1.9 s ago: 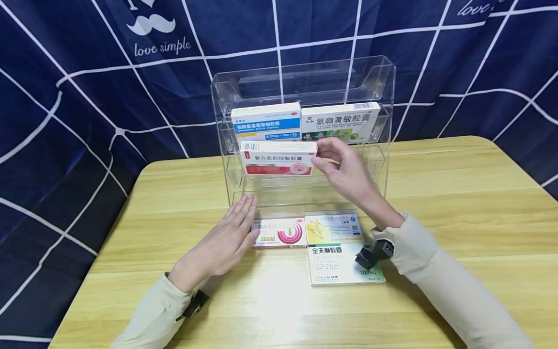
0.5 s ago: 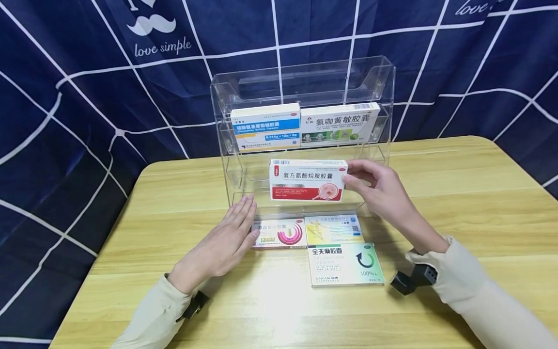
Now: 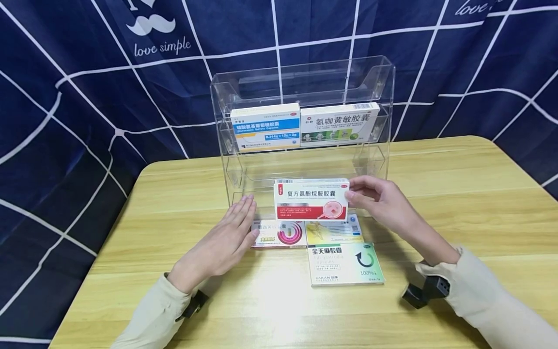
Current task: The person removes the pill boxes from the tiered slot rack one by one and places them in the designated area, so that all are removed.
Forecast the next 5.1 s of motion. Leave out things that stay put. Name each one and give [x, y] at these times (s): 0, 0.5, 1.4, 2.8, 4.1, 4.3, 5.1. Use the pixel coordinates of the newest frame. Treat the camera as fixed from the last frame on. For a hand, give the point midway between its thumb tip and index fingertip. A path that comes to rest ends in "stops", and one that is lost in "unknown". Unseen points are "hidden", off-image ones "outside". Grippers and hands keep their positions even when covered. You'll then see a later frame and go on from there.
red and white pill box: [311, 200] [306, 225] [276, 273] [272, 269] [271, 269] [272, 269] [274, 266]
right hand: [355, 190] [348, 214] [313, 255] [311, 253] [269, 287] [274, 279] [279, 276]

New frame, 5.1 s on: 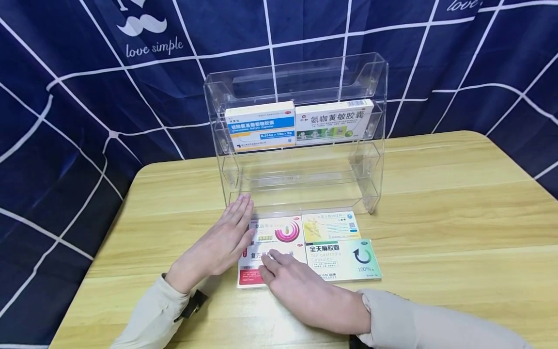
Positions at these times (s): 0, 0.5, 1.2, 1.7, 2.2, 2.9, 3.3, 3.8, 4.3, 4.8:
right hand: [277, 275] [277, 274] [277, 274] [276, 275] [303, 217] [368, 118] [376, 105] [372, 100] [371, 104] [370, 104]

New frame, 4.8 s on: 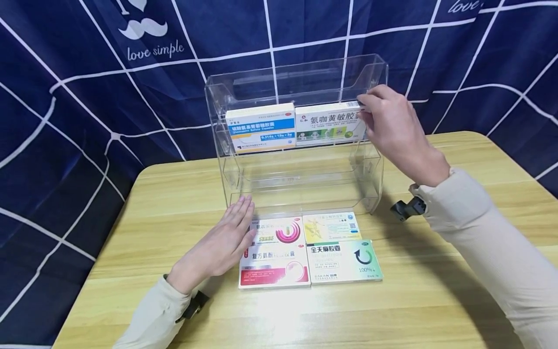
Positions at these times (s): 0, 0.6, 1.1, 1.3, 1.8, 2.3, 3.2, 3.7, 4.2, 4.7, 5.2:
white pill box with green picture strip: [333, 123] [336, 116] [346, 98] [351, 110] [352, 152] [344, 207] [352, 258] [353, 283] [356, 293] [362, 306] [362, 308]
right hand: [370, 105] [377, 100] [392, 83] [399, 91] [399, 140] [386, 190] [390, 237] [389, 260] [391, 269] [396, 283] [395, 285]

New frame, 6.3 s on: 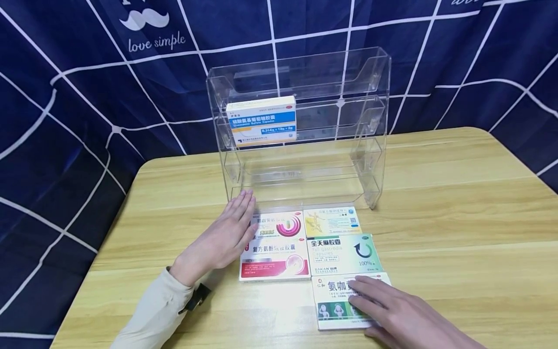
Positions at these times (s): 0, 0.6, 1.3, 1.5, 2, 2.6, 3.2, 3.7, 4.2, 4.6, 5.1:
blue, white and orange pill box: [262, 122] [262, 122] [262, 122] [262, 122] [262, 122] [262, 122] [261, 122] [258, 121] [264, 115] [267, 112] [269, 107]
right hand: [359, 321] [359, 300] [334, 138] [323, 128] [314, 116] [305, 113] [301, 111] [298, 112] [306, 107] [309, 104] [311, 100]

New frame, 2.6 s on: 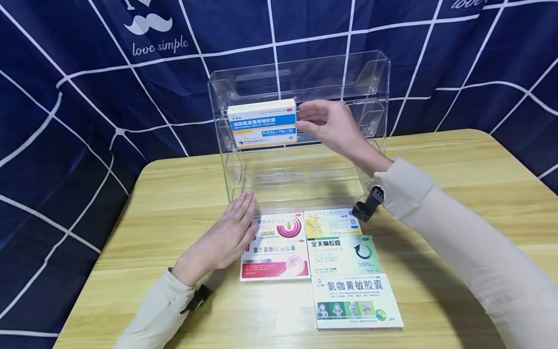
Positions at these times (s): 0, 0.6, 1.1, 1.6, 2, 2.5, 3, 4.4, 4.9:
blue, white and orange pill box: [262, 124] [262, 124] [259, 123] [265, 118] [268, 115] [270, 110] [275, 114] [286, 139] [286, 146]
right hand: [306, 115] [301, 113] [298, 115] [306, 109] [309, 107] [311, 102] [318, 106] [329, 133] [328, 139]

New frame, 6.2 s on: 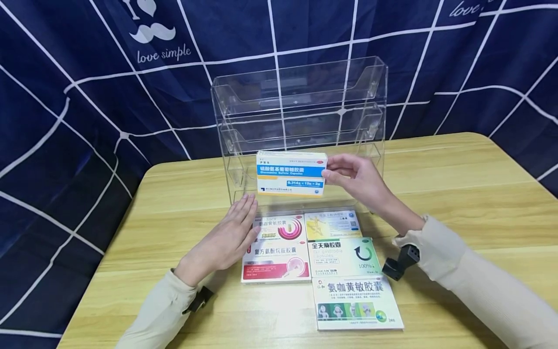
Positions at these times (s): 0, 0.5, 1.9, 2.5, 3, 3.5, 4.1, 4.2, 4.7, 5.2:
blue, white and orange pill box: [291, 174] [289, 195] [294, 232] [292, 257] [288, 271] [282, 290] [274, 313] stops
right hand: [332, 169] [329, 188] [334, 223] [333, 246] [330, 259] [319, 262] [311, 292] [310, 296] [304, 302] [273, 348]

